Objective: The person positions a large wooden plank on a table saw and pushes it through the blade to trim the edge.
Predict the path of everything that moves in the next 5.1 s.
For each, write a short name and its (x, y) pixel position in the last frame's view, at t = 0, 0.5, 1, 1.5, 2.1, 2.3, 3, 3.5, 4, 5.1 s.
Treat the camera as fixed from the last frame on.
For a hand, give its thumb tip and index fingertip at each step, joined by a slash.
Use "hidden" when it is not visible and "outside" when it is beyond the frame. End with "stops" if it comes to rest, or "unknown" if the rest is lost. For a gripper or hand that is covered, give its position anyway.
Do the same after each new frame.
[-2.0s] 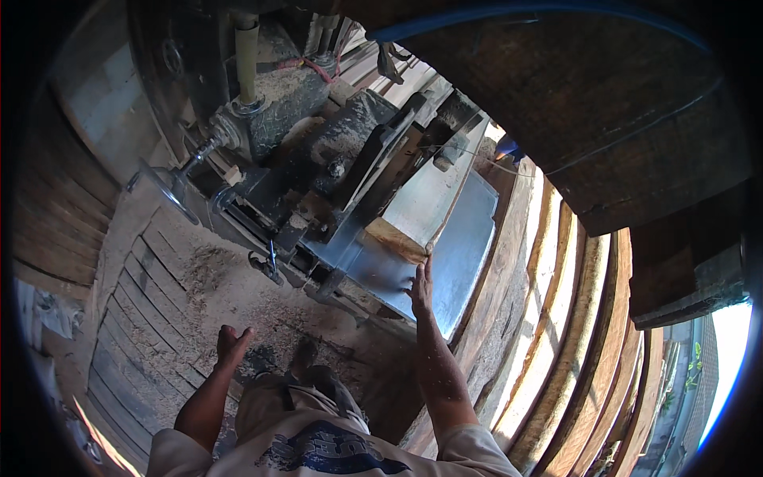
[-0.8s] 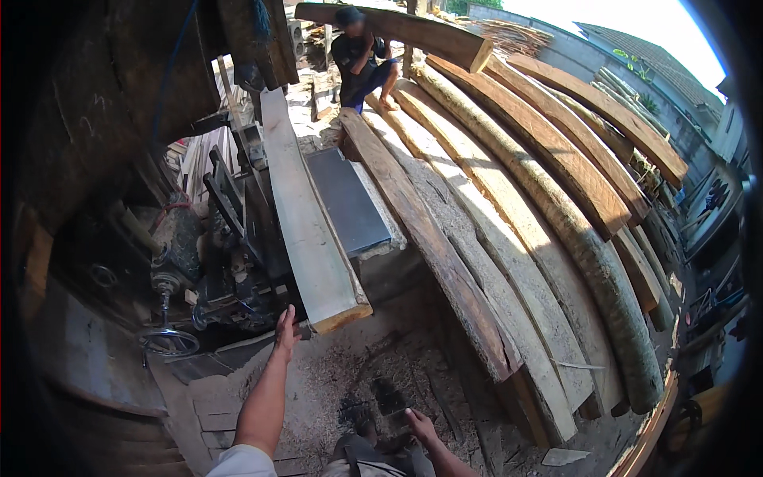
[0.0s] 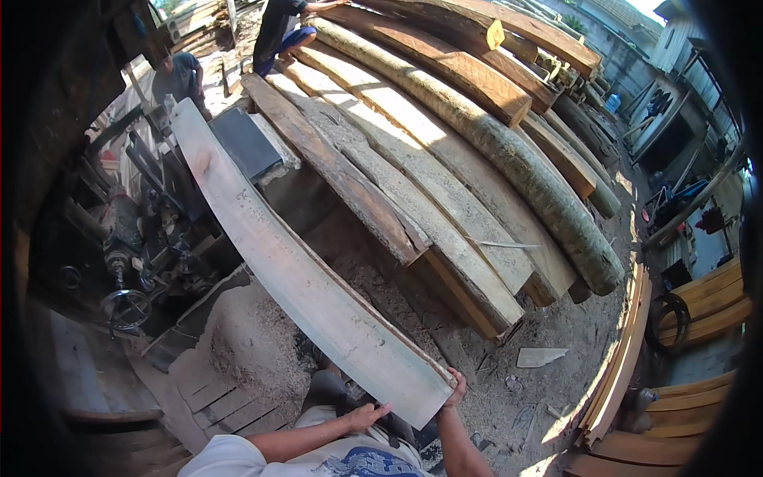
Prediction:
long wooden plank: (292, 280) (269, 246) (262, 217) (275, 220) (300, 230) (291, 233) (279, 231) (265, 224) (260, 227) (334, 361)
black metal saw fence: (153, 179) (153, 179) (153, 179) (177, 198) (176, 204) (175, 206) (174, 213) (170, 203) (153, 197) (153, 197)
left hand: (390, 407)/(378, 413) (250, 331)/(251, 330) (173, 265)/(174, 268) (182, 263)/(185, 268) (179, 257)/(179, 260) (179, 259)/(183, 260) (181, 262)/(185, 266) (179, 260)/(185, 265) (185, 247)/(175, 241) outside/(428, 465)
right hand: (461, 373)/(448, 368) (450, 309)/(447, 326) (268, 235)/(278, 235) (363, 269)/(365, 286) (411, 306)/(416, 321) (410, 309)/(415, 323) (403, 315)/(410, 329) (391, 314)/(399, 329) (386, 316)/(393, 329) (445, 430)/(423, 426)

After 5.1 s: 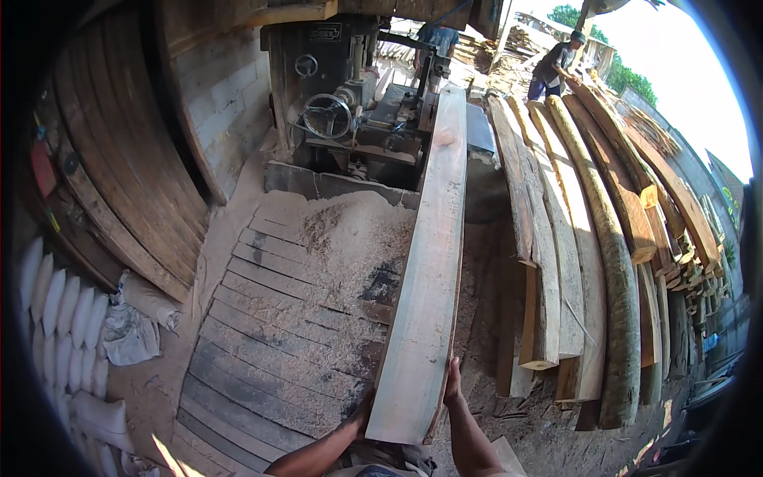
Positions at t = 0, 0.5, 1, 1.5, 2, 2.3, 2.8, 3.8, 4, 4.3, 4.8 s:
long wooden plank: (434, 256) (393, 383) (386, 398) (387, 337) (399, 267) (408, 227) (421, 161) (432, 112) (434, 110) (436, 107) (440, 95)
left hand: (372, 390)/(392, 395) outside outside outside (342, 458)/(343, 428) (357, 408)/(355, 383) (386, 290)/(380, 288) (420, 148)/(416, 157) (418, 131)/(418, 141) (414, 147)/(410, 158) (424, 162)/(422, 170)
right hand: (456, 359)/(438, 351) (400, 467)/(397, 448) outside/(391, 462) (403, 448)/(393, 435) (419, 389)/(406, 384) (431, 340)/(416, 341) (444, 247)/(430, 258) (449, 181)/(452, 182) (450, 160)/(452, 162) (449, 132)/(452, 136) (453, 174)/(457, 178)

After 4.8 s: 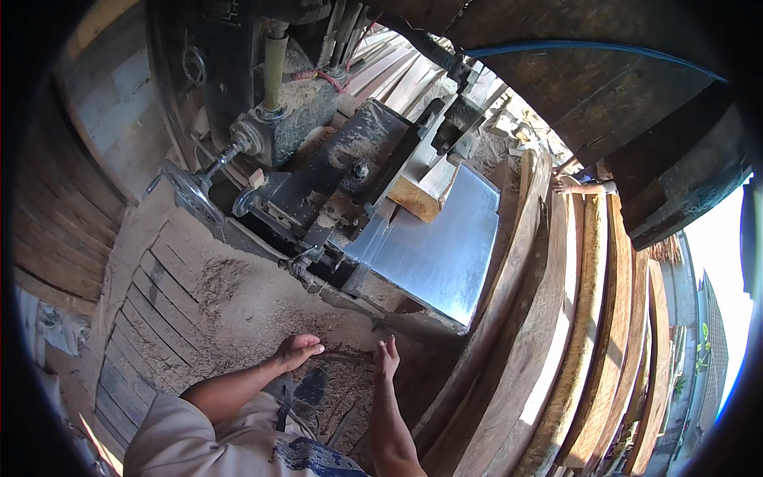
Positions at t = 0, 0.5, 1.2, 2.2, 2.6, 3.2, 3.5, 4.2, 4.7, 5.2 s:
long wooden plank: (427, 188) (427, 188) (378, 319) outside outside outside outside outside outside (274, 421)
left hand: (321, 348)/(319, 347) (289, 394)/(283, 388) (312, 424)/(321, 416) outside unknown
right hand: (378, 343)/(389, 338) (366, 433)/(377, 431) (351, 429)/(360, 408) outside unknown

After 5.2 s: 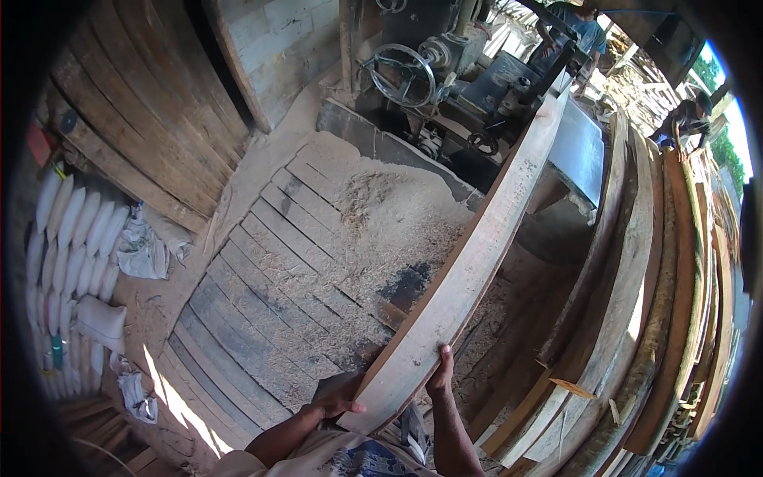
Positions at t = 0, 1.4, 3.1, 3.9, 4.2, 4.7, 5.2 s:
long wooden plank: (483, 244) (538, 147) (562, 166) (542, 205) (542, 204) (557, 198) (557, 198)
left hand: (364, 411)/(373, 375) (525, 143)/(509, 151) (508, 193)/(497, 193) (550, 232)/(527, 218) (526, 176)/(519, 173) (505, 123)/(500, 127) (477, 142)/(473, 145)
right hand: (446, 349)/(435, 336) (540, 182)/(537, 185) (538, 260)/(558, 258) (515, 313)/(510, 316) (507, 317)/(506, 317) (534, 192)/(532, 188) (506, 151)/(505, 154)

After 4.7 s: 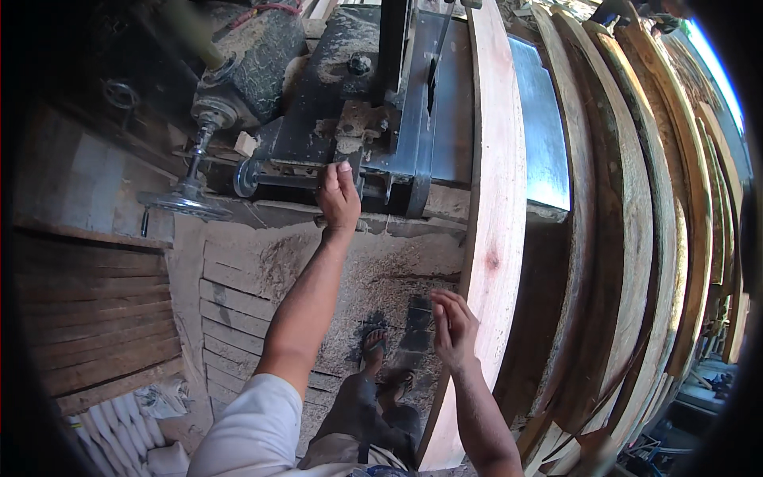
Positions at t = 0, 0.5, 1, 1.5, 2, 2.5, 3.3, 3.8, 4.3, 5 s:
long wooden plank: (495, 227) (495, 227) (495, 227) (495, 227) (495, 227) (495, 227) (487, 239) (447, 329) (400, 447) outside
small fence adjustment handwheel: (339, 223) (351, 221) (349, 222) (360, 222) (361, 217) (362, 216) (354, 223) stops
black metal saw fence: (391, 72) (391, 72) (401, 90) (405, 86) (406, 114) (409, 90) (413, 52) stops
left hand: (357, 169)/(353, 179) (336, 213)/(333, 219) (327, 207)/(335, 214) (353, 196)/(344, 180) (352, 196)/(344, 171) (353, 194)/(345, 161) (392, 336)/(374, 322) (396, 460)/(418, 456) outside outside
right hand: (440, 306)/(436, 297) (376, 229)/(380, 226) (343, 224)/(360, 230) (346, 223)/(365, 228) (348, 218)/(367, 216) (349, 214)/(367, 213) (476, 388)/(495, 372) (409, 467)/(441, 450) outside outside

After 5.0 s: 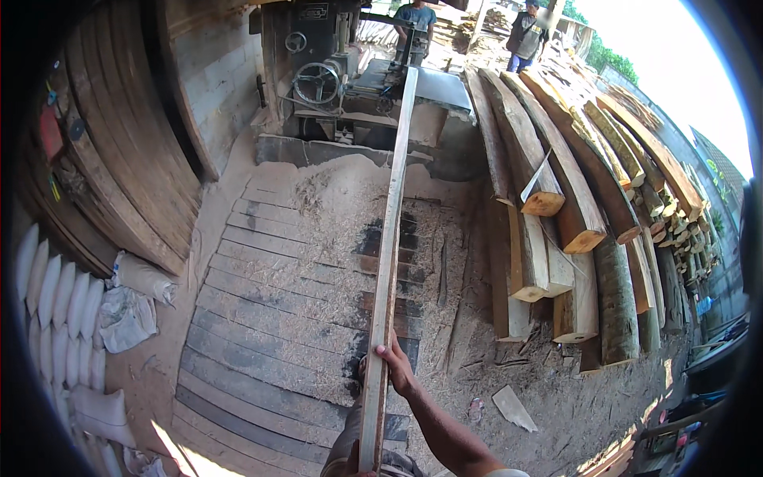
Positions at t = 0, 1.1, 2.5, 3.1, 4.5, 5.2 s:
long wooden plank: (389, 250) (400, 158) (411, 103) (414, 98) (436, 96) (443, 130)
left hand: (368, 424)/(361, 402) (390, 274)/(379, 259) (408, 99)/(406, 108) (408, 93)/(405, 98) (441, 107)/(436, 121) (371, 100)/(376, 115)
right hand: (378, 348)/(389, 333) (398, 188)/(394, 195) (410, 119)/(412, 119) (415, 90)/(416, 96) (473, 164)/(471, 170) (469, 176)/(476, 177)

